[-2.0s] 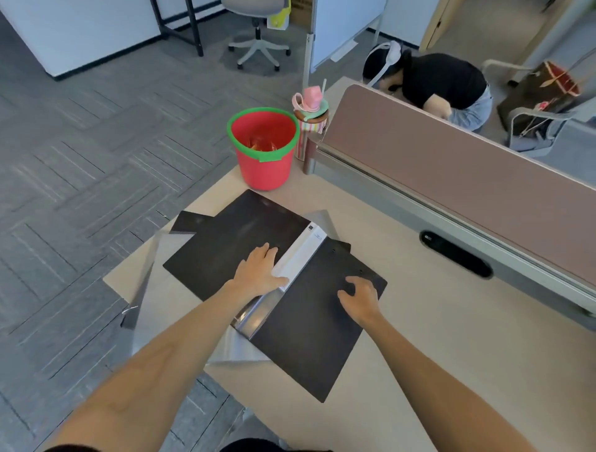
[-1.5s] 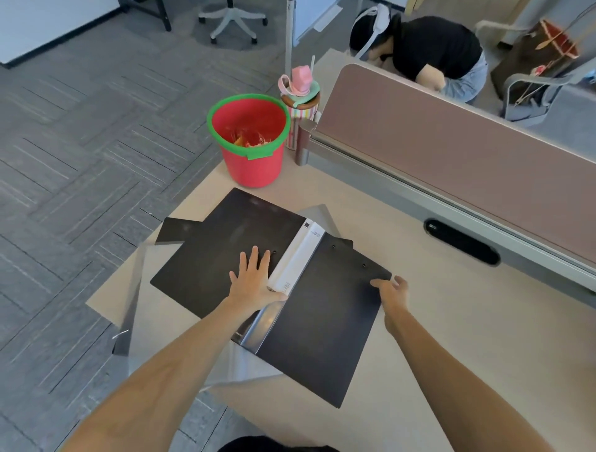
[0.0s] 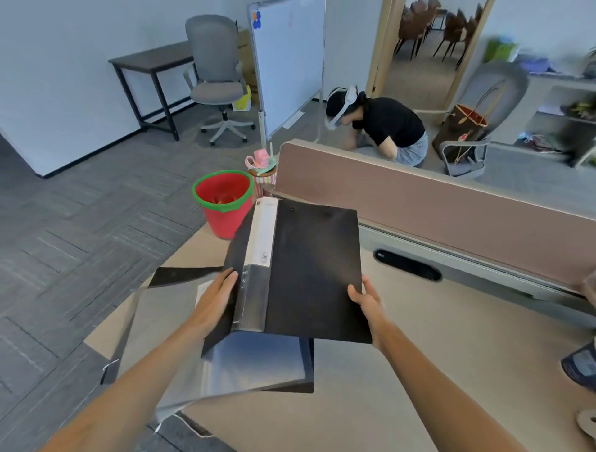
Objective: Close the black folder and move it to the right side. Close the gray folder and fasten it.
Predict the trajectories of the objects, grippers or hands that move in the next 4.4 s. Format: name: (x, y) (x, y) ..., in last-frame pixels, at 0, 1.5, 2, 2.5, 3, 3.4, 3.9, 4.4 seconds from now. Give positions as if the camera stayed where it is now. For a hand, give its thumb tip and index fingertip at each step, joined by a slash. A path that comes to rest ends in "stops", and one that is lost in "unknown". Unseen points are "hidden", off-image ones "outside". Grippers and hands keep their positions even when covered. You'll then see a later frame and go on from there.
black folder with white spine label: (298, 270) (434, 397) (416, 369) stops
translucent gray folder with string clasp: (210, 349) (210, 349) (210, 349) (205, 336) (205, 330) (210, 325) (232, 304) (292, 289)
left hand: (239, 269)/(237, 267) (377, 358)/(377, 346) (252, 358)/(256, 333) (213, 395)/(219, 343) (214, 375)/(218, 338) (216, 365)/(217, 334) (193, 308)/(198, 304) (260, 278)/(263, 272)
right hand: (348, 286)/(348, 275) (465, 379)/(459, 384) (332, 332)/(326, 341) (286, 320)/(298, 311) (298, 319)/(303, 321) (298, 313)/(300, 314) (310, 297)/(307, 288) (341, 301)/(333, 288)

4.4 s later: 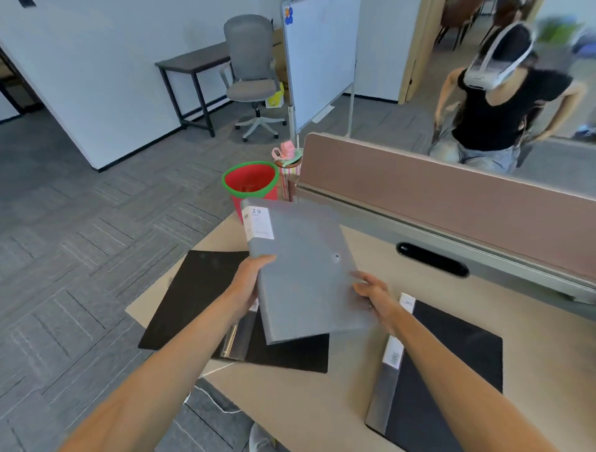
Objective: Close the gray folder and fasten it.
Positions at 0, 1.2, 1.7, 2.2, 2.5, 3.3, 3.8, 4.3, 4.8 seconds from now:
translucent gray folder with string clasp: (307, 270) (305, 317) (310, 321) stops
left hand: (278, 258)/(281, 254) (297, 314)/(311, 292) (310, 335)/(331, 305) (312, 334)/(331, 304) (311, 332)/(333, 305) (310, 335)/(329, 301) stops
right hand: (356, 288)/(349, 275) (381, 327)/(372, 326) (382, 346)/(371, 341) (351, 329)/(357, 339) (339, 326)/(348, 335) (347, 313)/(349, 319) (352, 331)/(356, 337) (340, 329)/(346, 333) (338, 307)/(347, 313)

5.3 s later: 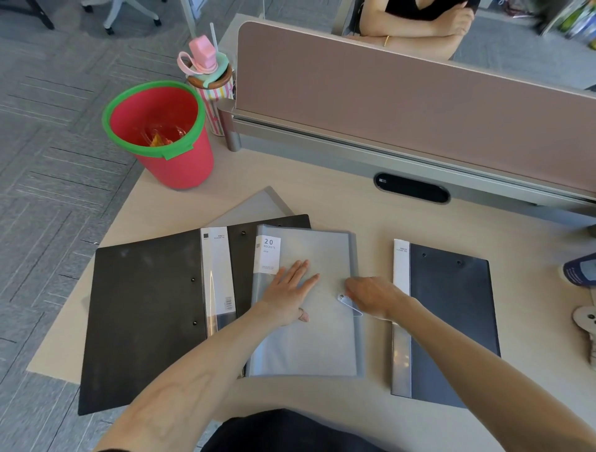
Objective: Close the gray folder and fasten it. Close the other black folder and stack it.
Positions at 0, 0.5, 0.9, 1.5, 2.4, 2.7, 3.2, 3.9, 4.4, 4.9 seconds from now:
translucent gray folder with string clasp: (305, 301) (305, 301) (307, 302) (307, 304) (403, 313) (461, 344) (460, 338) stops
second black folder with white spine label: (207, 300) (207, 300) (207, 300) (207, 300) (207, 300) (207, 300) (207, 300) (222, 303) (215, 303) (218, 290)
left hand: (306, 313)/(316, 270) (307, 313)/(316, 269) (308, 313)/(318, 270) (283, 297)/(272, 260) (368, 277)/(362, 262) (433, 317)/(419, 300) (407, 318)/(402, 311) (230, 377)/(222, 325) (223, 377)/(220, 325) (225, 357)/(214, 315)
right hand: (344, 292)/(356, 294) (362, 298)/(357, 295) (360, 306)/(353, 302) (367, 292)/(355, 282) (470, 309)/(460, 285) (509, 327)/(505, 308) (474, 302)/(457, 289) (319, 296)/(325, 284) (323, 299)/(319, 300) (328, 287)/(324, 273)

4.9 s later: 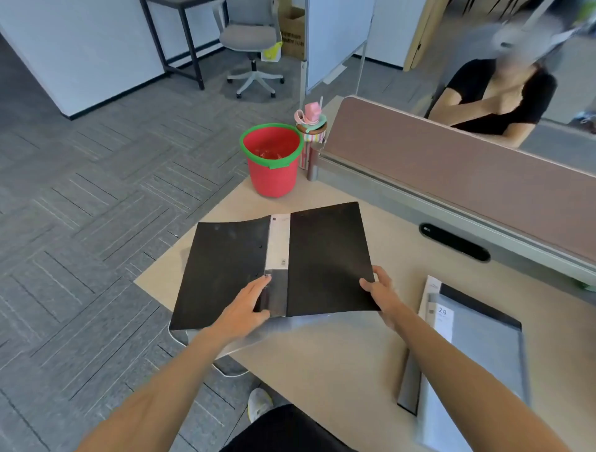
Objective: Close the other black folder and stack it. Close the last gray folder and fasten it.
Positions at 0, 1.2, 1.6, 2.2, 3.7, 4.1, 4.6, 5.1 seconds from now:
translucent gray folder with string clasp: (477, 368) (477, 368) (477, 368) (484, 390) (486, 356) stops
second black folder with white spine label: (277, 266) (348, 286) (360, 299) (397, 322) (429, 298) stops
second translucent gray folder with string clasp: (270, 326) (270, 326) (270, 326) (270, 326) (282, 279) (278, 276) stops
left hand: (270, 311)/(271, 278) (320, 276)/(319, 268) (332, 284)/(335, 269) (384, 314)/(375, 300) (302, 332)/(301, 294) (293, 325)/(298, 294) (293, 314)/(293, 279) (285, 315)/(287, 288)
right hand: (362, 282)/(362, 271) (407, 314)/(399, 315) (451, 324)/(442, 319) (528, 385)/(530, 379) (368, 302)/(357, 299) (367, 296)/(359, 295) (372, 294)/(370, 286) (357, 266)/(357, 264)

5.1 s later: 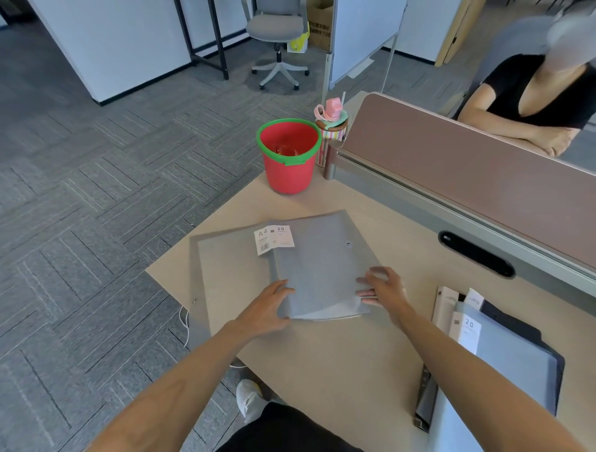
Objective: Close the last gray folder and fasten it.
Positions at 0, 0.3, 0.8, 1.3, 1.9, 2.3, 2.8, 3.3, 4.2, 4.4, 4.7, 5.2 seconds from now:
second translucent gray folder with string clasp: (284, 275) (293, 262) (306, 238) (315, 216) (315, 257) (308, 275) (288, 286) (286, 293) stops
left hand: (290, 318)/(294, 289) (284, 287)/(276, 273) (298, 252)/(284, 240) (308, 241)/(270, 210) (283, 270)/(277, 239) (265, 281)/(255, 259) (242, 273)/(245, 254) (282, 294)/(286, 258) (283, 294)/(280, 252) stops
right hand: (367, 274)/(368, 270) (373, 269)/(370, 256) (370, 264)/(367, 250) (379, 253)/(376, 239) (361, 276)/(367, 276) (347, 275)/(350, 276) (327, 268)/(322, 269) (325, 261)/(328, 275) (305, 264)/(303, 262) (309, 263)/(310, 264) (316, 270)/(317, 270) (300, 277)/(307, 280)

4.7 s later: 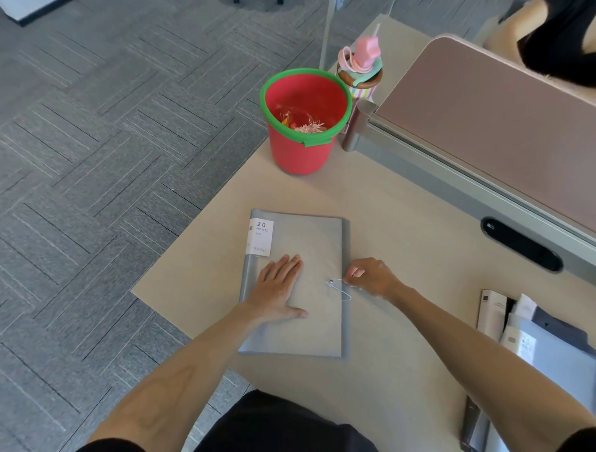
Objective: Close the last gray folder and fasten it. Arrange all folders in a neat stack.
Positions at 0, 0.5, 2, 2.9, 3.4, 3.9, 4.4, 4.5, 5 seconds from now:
second translucent gray folder with string clasp: (295, 283) (295, 284) (299, 283) (299, 283) (297, 285) (340, 323) (462, 341) (495, 360) (556, 435)
left hand: (309, 312)/(299, 257) (309, 311)/(300, 257) (314, 309)/(301, 257) (313, 308)/(301, 257) (267, 288)/(248, 260) (297, 293)/(291, 280) (434, 296)/(430, 296) (466, 315)/(465, 313) (542, 408)/(501, 371)
right hand: (347, 282)/(348, 284) (328, 292)/(335, 293) (349, 272)/(348, 269) (360, 272)/(345, 274) (352, 273)/(344, 264) (393, 311)/(388, 297) (526, 345)/(533, 324) (558, 367)/(565, 344) outside

